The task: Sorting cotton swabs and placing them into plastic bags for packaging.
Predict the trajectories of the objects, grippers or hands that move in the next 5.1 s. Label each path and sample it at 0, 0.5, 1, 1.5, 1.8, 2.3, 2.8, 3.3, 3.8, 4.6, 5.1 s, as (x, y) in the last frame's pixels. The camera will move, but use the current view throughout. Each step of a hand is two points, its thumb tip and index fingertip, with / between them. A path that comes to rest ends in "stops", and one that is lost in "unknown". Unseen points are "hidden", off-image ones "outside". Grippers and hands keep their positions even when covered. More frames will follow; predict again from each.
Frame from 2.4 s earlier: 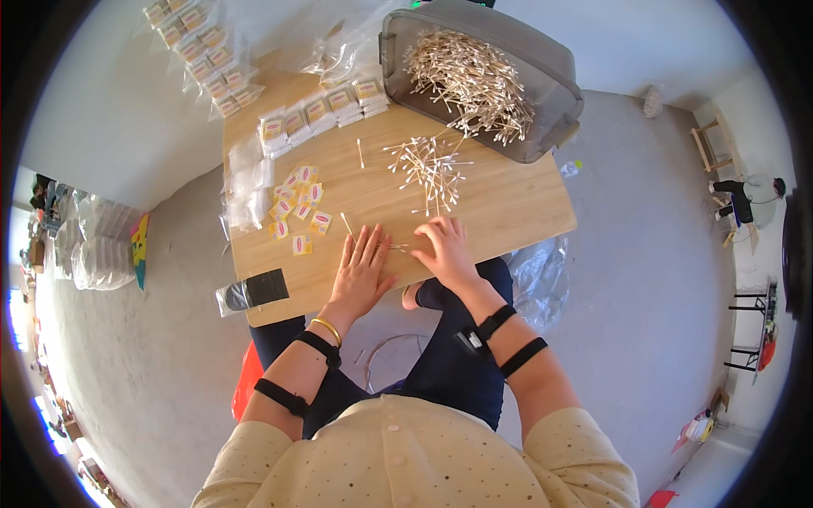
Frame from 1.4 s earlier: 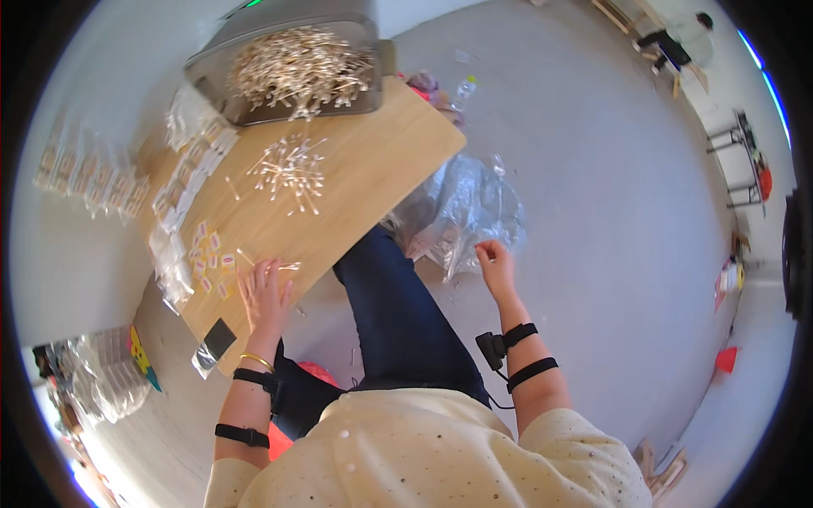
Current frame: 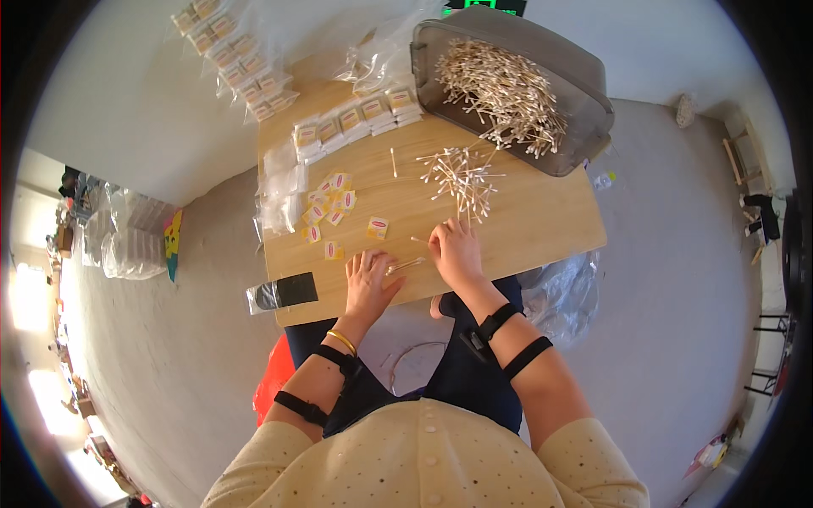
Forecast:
bunch of cotton swabs: (404, 265) (409, 263) (411, 264) (415, 259) (413, 259) (418, 250) (416, 262) (415, 263) (414, 259) (405, 256) (403, 249)
yellow and pink paper label: (377, 227) (340, 199) stops
single cotton swab: (393, 161) (393, 161) (408, 239) hidden hidden hidden hidden hidden hidden hidden hidden
left hand: (400, 278)/(391, 255) (375, 249)/(354, 214) (416, 287)/(402, 247) (418, 276)/(408, 243) (418, 279)/(407, 243) (427, 267)/(411, 226) (422, 293)/(417, 254) (423, 294)/(412, 251) (425, 293)/(410, 250) (424, 285)/(406, 235) (425, 274)/(400, 226)
right hand: (432, 246)/(435, 242) (402, 194)/(400, 179) (438, 248)/(429, 235) (463, 224)/(474, 215) (436, 238)/(440, 234) (477, 214)/(488, 201) (476, 227)/(481, 223) (438, 234)/(453, 224) (413, 228)/(418, 223) (441, 231)/(437, 214) (444, 232)/(440, 216)

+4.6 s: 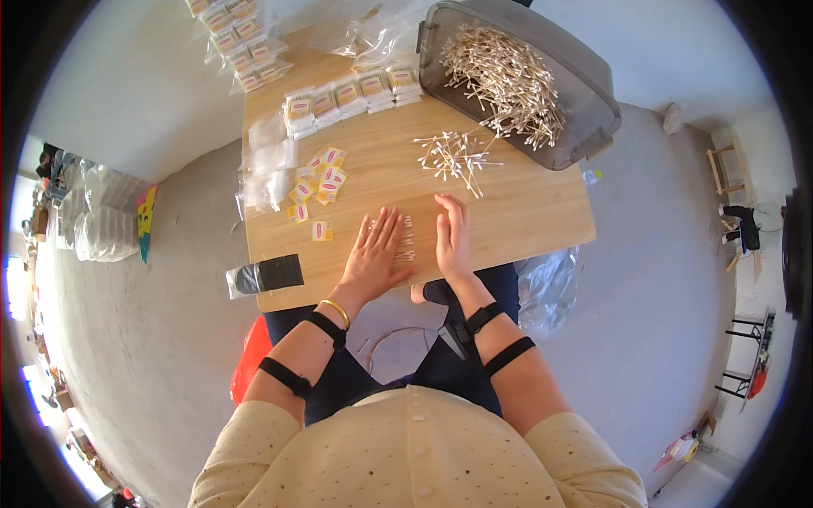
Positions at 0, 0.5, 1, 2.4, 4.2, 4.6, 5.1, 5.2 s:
left hand: (415, 270)/(399, 217) (416, 258)/(394, 207) (418, 267)/(398, 213) (415, 275)/(412, 224) (393, 270)/(370, 226) stops
right hand: (437, 215)/(435, 197) (440, 216)/(437, 199) (438, 217)/(436, 200) (436, 218)/(435, 201) (412, 245)/(404, 237) (409, 236)/(401, 227) (409, 232)/(400, 225) (407, 227)/(398, 220)

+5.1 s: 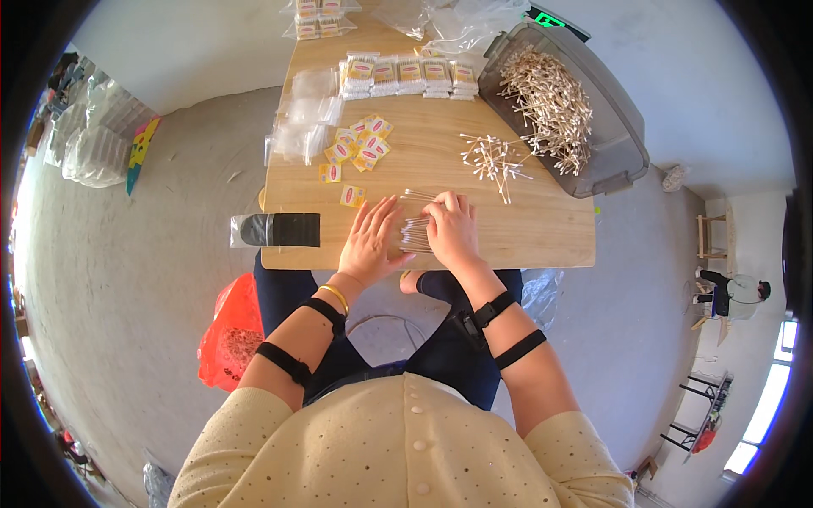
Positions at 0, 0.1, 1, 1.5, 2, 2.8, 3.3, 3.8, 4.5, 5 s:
bunch of cotton swabs: (418, 232) (418, 233) (419, 237) (410, 235) (412, 237) (413, 238) (412, 238) (422, 247) stops
left hand: (410, 254)/(401, 207) (410, 254)/(401, 206) (407, 256)/(396, 206) (419, 257)/(399, 208) (393, 254)/(388, 219) (402, 268)/(404, 230) (405, 265)/(405, 230) (397, 248)/(395, 246) (368, 291)/(362, 283) (379, 298)/(373, 276)
right hand: (433, 220)/(426, 211) (432, 215)/(426, 206) (429, 252)/(446, 216) (406, 256)/(427, 216) (397, 256)/(427, 216) (420, 225)/(422, 225) (417, 222)/(418, 221) (415, 249)/(419, 245) (391, 293)/(394, 286) (434, 243)/(438, 241)

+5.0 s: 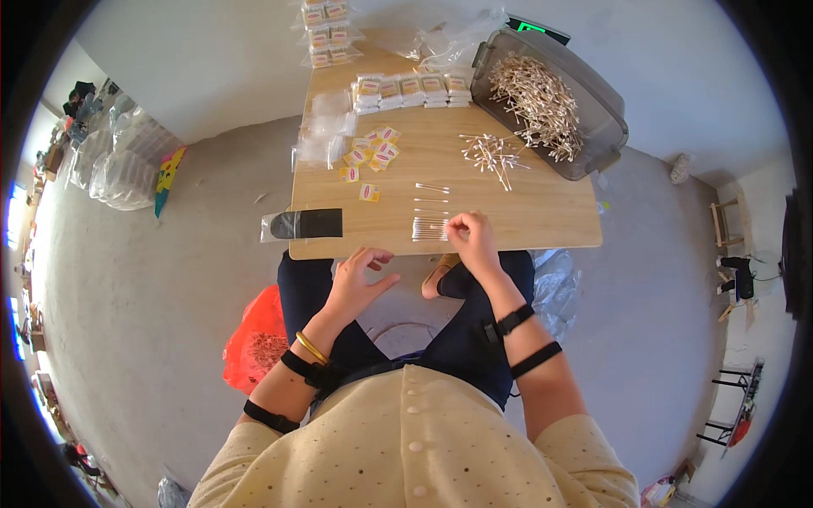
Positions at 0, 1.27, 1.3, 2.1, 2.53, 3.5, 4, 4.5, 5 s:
left hand: (395, 279)/(389, 259) (400, 262)/(397, 252) (400, 262)/(397, 252) (401, 263)/(399, 252) (402, 262)/(399, 251) (403, 252)/(395, 241) (429, 247)/(425, 209) (427, 254)/(404, 212) (375, 247)/(366, 219)
right hand: (443, 230)/(446, 228) (432, 250)/(428, 238) (432, 250)/(428, 238) (435, 239)/(431, 231) (438, 233)/(433, 225) (440, 235)/(441, 213) (432, 256)/(455, 216) (418, 251)/(435, 213) (413, 248)/(430, 212)

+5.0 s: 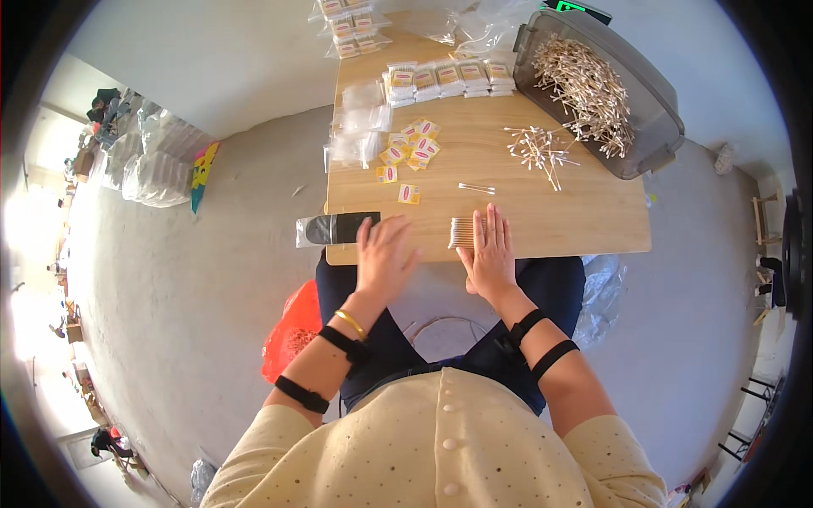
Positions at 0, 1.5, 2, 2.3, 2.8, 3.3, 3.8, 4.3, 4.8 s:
bunch of cotton swabs: (466, 232) (419, 233) (420, 235) (417, 236) (417, 231) (366, 225) (346, 229) (345, 231) (327, 233)
yellow and pink paper label: (409, 194) (407, 232) (411, 226) (412, 227) (417, 229) (361, 224) (340, 227) (339, 230) (322, 232)
left hand: (416, 251)/(407, 222) (398, 223)/(393, 220) (406, 224)/(395, 231) (415, 224)/(394, 222) (357, 226)/(343, 227) (339, 231)/(330, 232) (333, 229)/(327, 234) (327, 236)/(317, 234) (333, 229)/(331, 224)
right hand: (457, 250)/(475, 212) (416, 245)/(434, 208) (414, 247)/(431, 209) (415, 247)/(428, 210) (411, 245)/(421, 208) (364, 240)/(368, 205) (348, 244)/(351, 209) (358, 254)/(368, 208) (335, 262)/(349, 215)

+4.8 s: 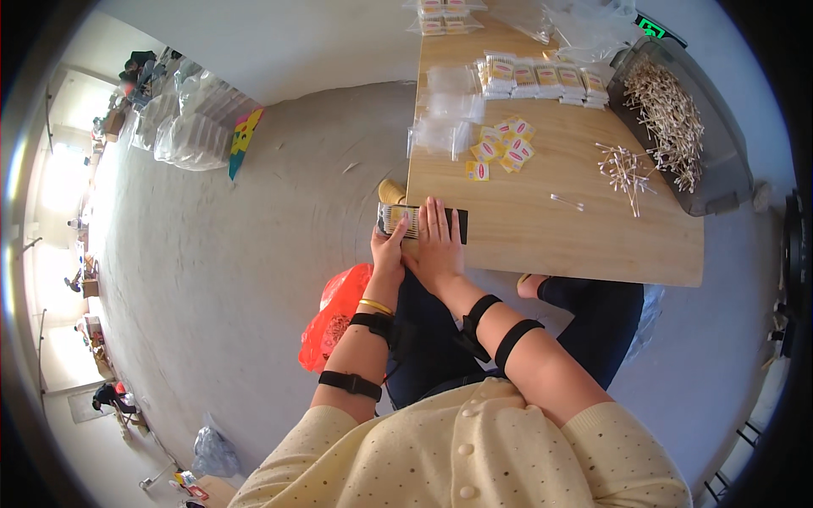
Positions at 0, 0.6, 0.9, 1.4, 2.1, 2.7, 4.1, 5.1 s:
small bunch of cotton swabs: (567, 202) (567, 202) (536, 210) (552, 215) (552, 216) (554, 218) stops
few cotton swabs: hidden (638, 204) (638, 204) (626, 202) (613, 220) (580, 210) (565, 220) (567, 218)
left hand: (404, 217)/(402, 211) (390, 221)/(372, 205) (532, 243)/(532, 202) (539, 248)/(540, 206) (539, 248)/(540, 205) (541, 248)/(543, 207) (546, 248)/(550, 209) (547, 247)/(550, 201)
right hand: (403, 253)/(425, 205) (574, 216)/(583, 196) (544, 215)/(548, 207) (617, 215)/(624, 215) (607, 231)/(607, 235) (579, 214)/(579, 212) (623, 169)/(621, 168) (607, 177)/(610, 176)

